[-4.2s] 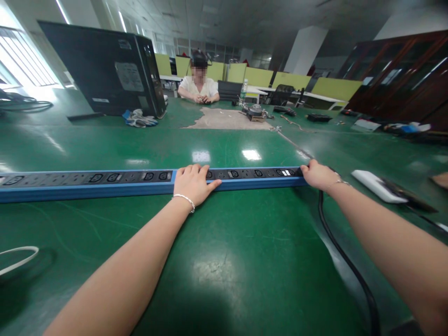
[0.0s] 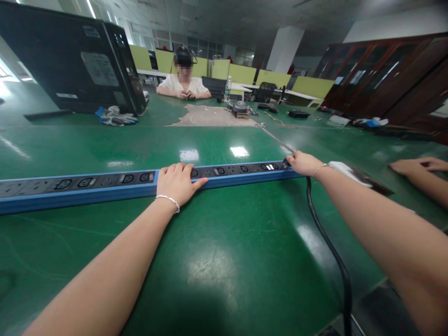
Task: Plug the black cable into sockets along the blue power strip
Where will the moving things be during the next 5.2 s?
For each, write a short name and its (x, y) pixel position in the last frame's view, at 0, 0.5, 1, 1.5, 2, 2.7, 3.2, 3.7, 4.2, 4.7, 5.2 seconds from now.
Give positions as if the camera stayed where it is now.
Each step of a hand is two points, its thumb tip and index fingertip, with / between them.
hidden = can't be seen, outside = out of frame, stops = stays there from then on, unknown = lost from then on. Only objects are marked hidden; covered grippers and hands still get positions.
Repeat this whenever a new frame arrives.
black power cable with plug: (322, 231) (321, 230) (321, 229) (320, 230) (322, 235) (321, 233) (320, 231) (308, 232) (295, 234) (292, 236) (290, 240)

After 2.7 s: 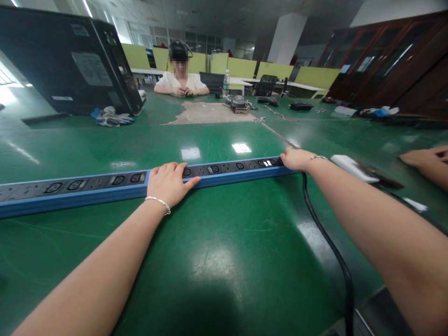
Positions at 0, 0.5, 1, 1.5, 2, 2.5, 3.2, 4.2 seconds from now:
black power cable with plug: (322, 231) (321, 229) (308, 231) (294, 233) (291, 235) (289, 240) stops

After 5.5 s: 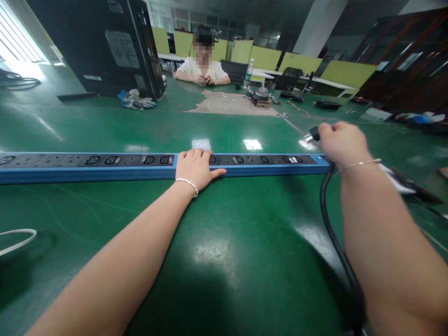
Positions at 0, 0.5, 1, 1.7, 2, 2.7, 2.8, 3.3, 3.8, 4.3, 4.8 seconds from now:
black power cable with plug: (327, 222) (272, 234) (270, 231) (264, 230) (262, 232) (260, 238) (259, 238) (254, 237) (247, 231) (245, 233) (242, 234)
left hand: (225, 170)/(211, 154) (224, 171)/(210, 154) (224, 171)/(211, 156) (224, 171)/(211, 155) (224, 171)/(211, 156) (218, 167)/(211, 154) (218, 167)/(212, 155) (221, 169)/(214, 154) (232, 154)/(226, 153) (238, 154)/(226, 152) (237, 154)/(225, 153)
right hand: (312, 132)/(311, 143) (232, 149)/(232, 153) (229, 147)/(230, 150) (228, 151)/(228, 151) (227, 149)/(227, 151) (223, 154)/(223, 153) (222, 154)/(222, 154) (226, 150)/(225, 154) (237, 154)/(232, 156) stops

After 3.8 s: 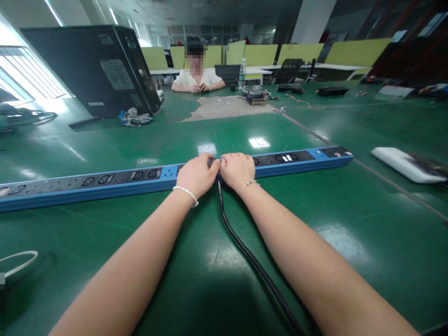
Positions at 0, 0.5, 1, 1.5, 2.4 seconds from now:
black power cable with plug: (237, 240) (237, 242) (233, 243) (238, 231) (166, 251)
left hand: (216, 161)/(211, 160) (222, 159)/(213, 158) (222, 159)/(212, 159) (215, 129)/(206, 130) (169, 164)/(165, 165)

